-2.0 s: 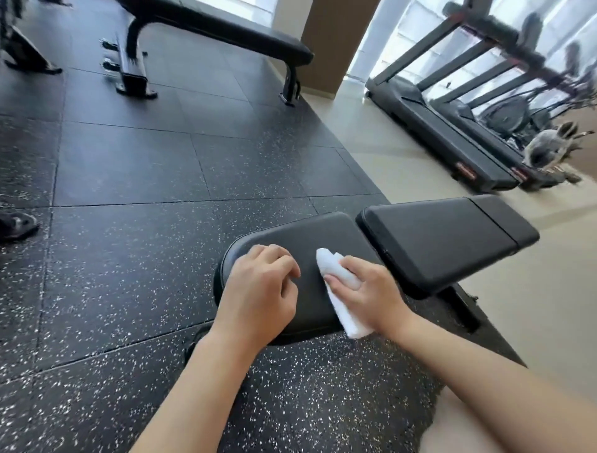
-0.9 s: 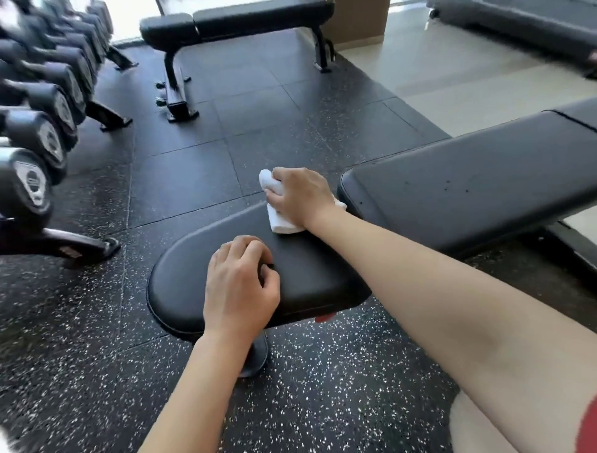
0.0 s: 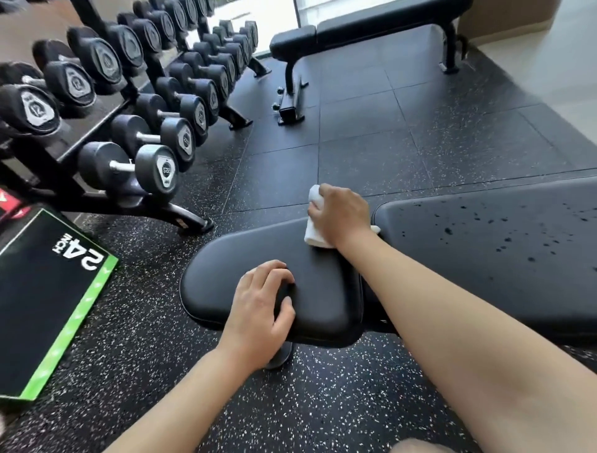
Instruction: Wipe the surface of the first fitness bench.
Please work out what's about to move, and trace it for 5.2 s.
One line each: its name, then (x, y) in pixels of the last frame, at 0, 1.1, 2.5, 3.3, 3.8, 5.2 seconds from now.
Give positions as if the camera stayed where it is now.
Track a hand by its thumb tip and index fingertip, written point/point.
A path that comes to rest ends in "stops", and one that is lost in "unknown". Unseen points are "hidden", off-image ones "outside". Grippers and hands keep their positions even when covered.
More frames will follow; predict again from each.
white cleaning cloth: (319, 219) (378, 225) (459, 304) (504, 290) (411, 208) (424, 231)
left hand: (287, 302)/(291, 284) (347, 224)/(351, 228) (367, 239)/(377, 222) (380, 237)/(391, 219) (374, 220)/(383, 204) (380, 241)/(382, 232)
right hand: (315, 203)/(326, 207) (370, 206)/(383, 206) (434, 283)/(469, 285) (478, 267)/(514, 272) (403, 185)/(421, 193) (411, 207)/(431, 212)

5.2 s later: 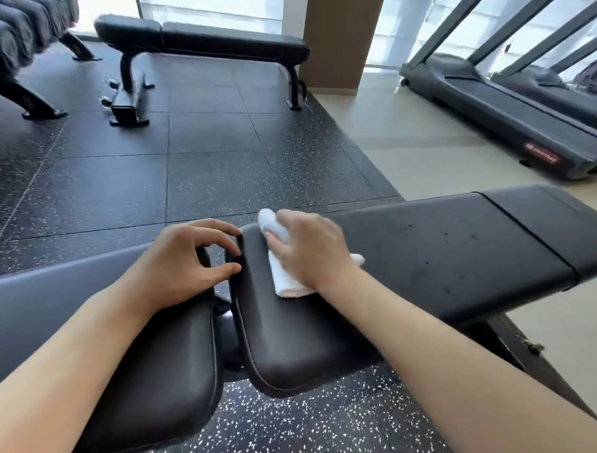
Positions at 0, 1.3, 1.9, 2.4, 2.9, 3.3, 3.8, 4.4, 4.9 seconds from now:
white cleaning cloth: (285, 257) (323, 343) (369, 296) (390, 250) (272, 286) (382, 232) (280, 260) (275, 218) (295, 266)
left hand: (238, 272)/(240, 261) (254, 279)/(263, 261) (258, 286)/(268, 267) (250, 283)/(260, 265) (246, 285)/(250, 265) (247, 282)/(249, 262) (243, 282)/(242, 267) (254, 256)/(256, 238) (221, 251)/(223, 235)
right hand: (271, 230)/(291, 235) (309, 308)/(333, 317) (360, 269)/(386, 276) (385, 226)/(402, 238) (259, 262)/(279, 263) (378, 210)/(390, 222) (270, 235)/(289, 243) (269, 194)/(281, 203) (286, 240)/(295, 245)

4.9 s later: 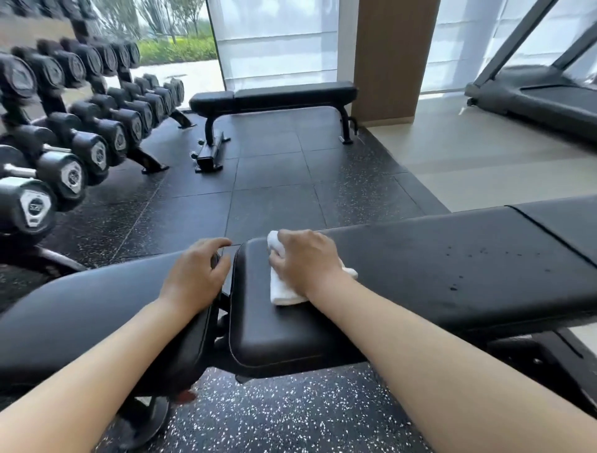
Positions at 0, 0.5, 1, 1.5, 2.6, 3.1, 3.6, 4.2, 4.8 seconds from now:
white cleaning cloth: (284, 271) (399, 338) (371, 272) (368, 263) (434, 301) (389, 274) (423, 241) (458, 272) (437, 336)
left hand: (226, 256)/(230, 244) (314, 278)/(306, 261) (311, 279)/(305, 261) (327, 276)/(330, 264) (354, 265)/(357, 254) stops
right hand: (275, 248)/(284, 253) (378, 314)/(399, 315) (351, 252)/(369, 253) (353, 245)/(379, 246) (415, 280)/(446, 277) (374, 255)/(400, 256) (417, 222)/(430, 229) (438, 251)/(469, 254) (410, 316)/(442, 312)

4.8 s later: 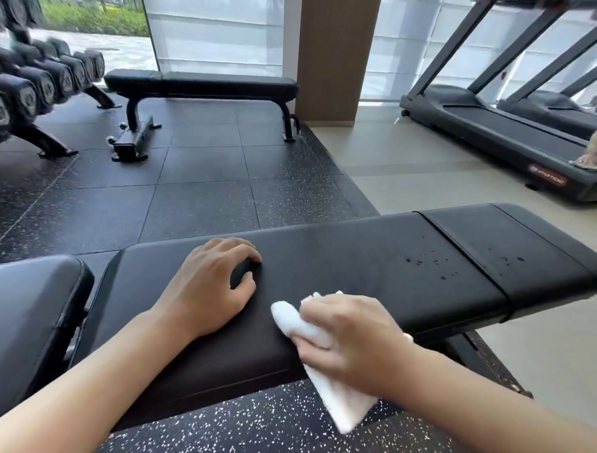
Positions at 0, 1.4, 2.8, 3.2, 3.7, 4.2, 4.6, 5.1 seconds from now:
white cleaning cloth: (326, 360) (385, 288) (384, 266) (322, 247) (374, 235) (332, 297) (400, 264) (435, 264)
left hand: (248, 276)/(258, 265) (273, 289)/(289, 280) (274, 289)/(287, 281) (275, 290)/(287, 281) (275, 290)/(286, 281) (275, 290)/(288, 281) (275, 290)/(288, 282) (348, 291)/(363, 287)
right hand: (301, 337)/(333, 332) (372, 267)/(398, 269) (370, 247)/(394, 253) (311, 229)/(326, 234) (368, 216)/(380, 226) (312, 273)/(341, 274) (388, 244)/(409, 252) (428, 249)/(437, 259)

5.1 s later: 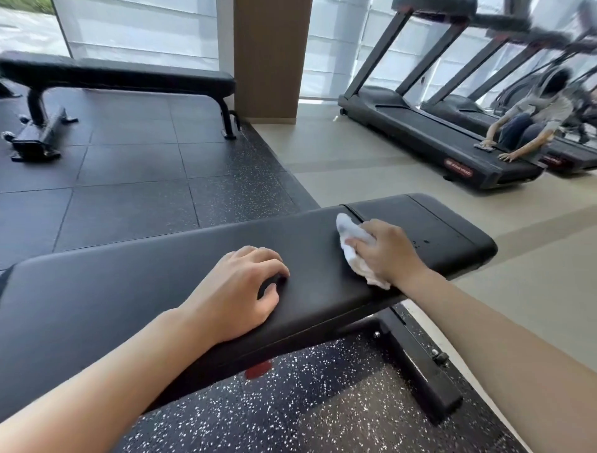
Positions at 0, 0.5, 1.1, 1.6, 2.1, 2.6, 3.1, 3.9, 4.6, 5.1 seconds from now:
white cleaning cloth: (355, 251) (356, 284) (321, 226) (314, 261) (305, 251) (323, 232) (288, 229) (338, 281) (344, 252) (332, 213)
left hand: (273, 285)/(287, 279) (292, 271)/(302, 259) (292, 270)/(296, 252) (290, 269)/(297, 249) (270, 254)/(280, 249) (277, 254)/(286, 244) (279, 264)/(291, 249) (273, 258)/(278, 250) (294, 245)/(295, 245) (305, 233)/(314, 226)
right hand: (349, 238)/(357, 247) (348, 274)/(352, 273) (322, 211)/(331, 220) (313, 240)/(319, 245) (302, 236)/(306, 239) (318, 218)/(327, 225) (277, 216)/(287, 226) (327, 272)/(336, 275) (338, 238)/(347, 239) (327, 203)/(340, 211)

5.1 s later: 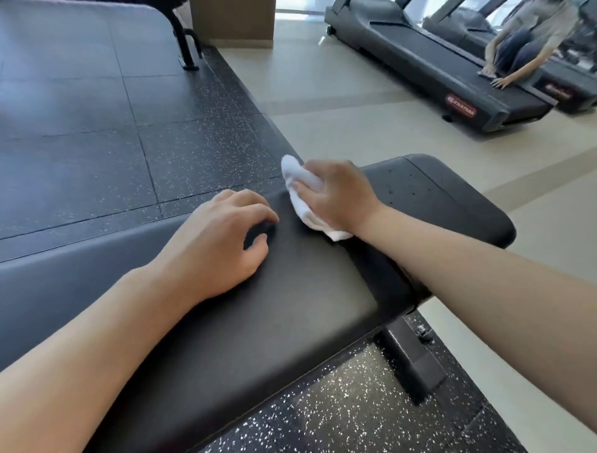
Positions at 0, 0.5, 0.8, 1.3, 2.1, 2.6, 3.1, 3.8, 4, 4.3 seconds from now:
white cleaning cloth: (305, 198) (362, 304) (327, 229) (327, 260) (334, 174) (400, 259) (351, 211) (330, 183) (337, 215) (384, 281)
left hand: (262, 236)/(276, 223) (267, 250)/(280, 240) (272, 247)/(287, 238) (271, 249)/(289, 245) (322, 220)/(339, 221) (322, 223)/(337, 230) (321, 232)/(336, 238) (305, 221)/(318, 225) (304, 226)/(318, 229) (305, 224)/(318, 230)
right hand: (298, 183)/(316, 195) (350, 288)/(367, 291) (318, 214)/(334, 226) (319, 241)/(341, 251) (331, 152)/(346, 163) (389, 237)/(405, 246) (347, 189)/(361, 201) (328, 164)/(337, 176) (331, 194)/(345, 201) (372, 262)/(395, 266)

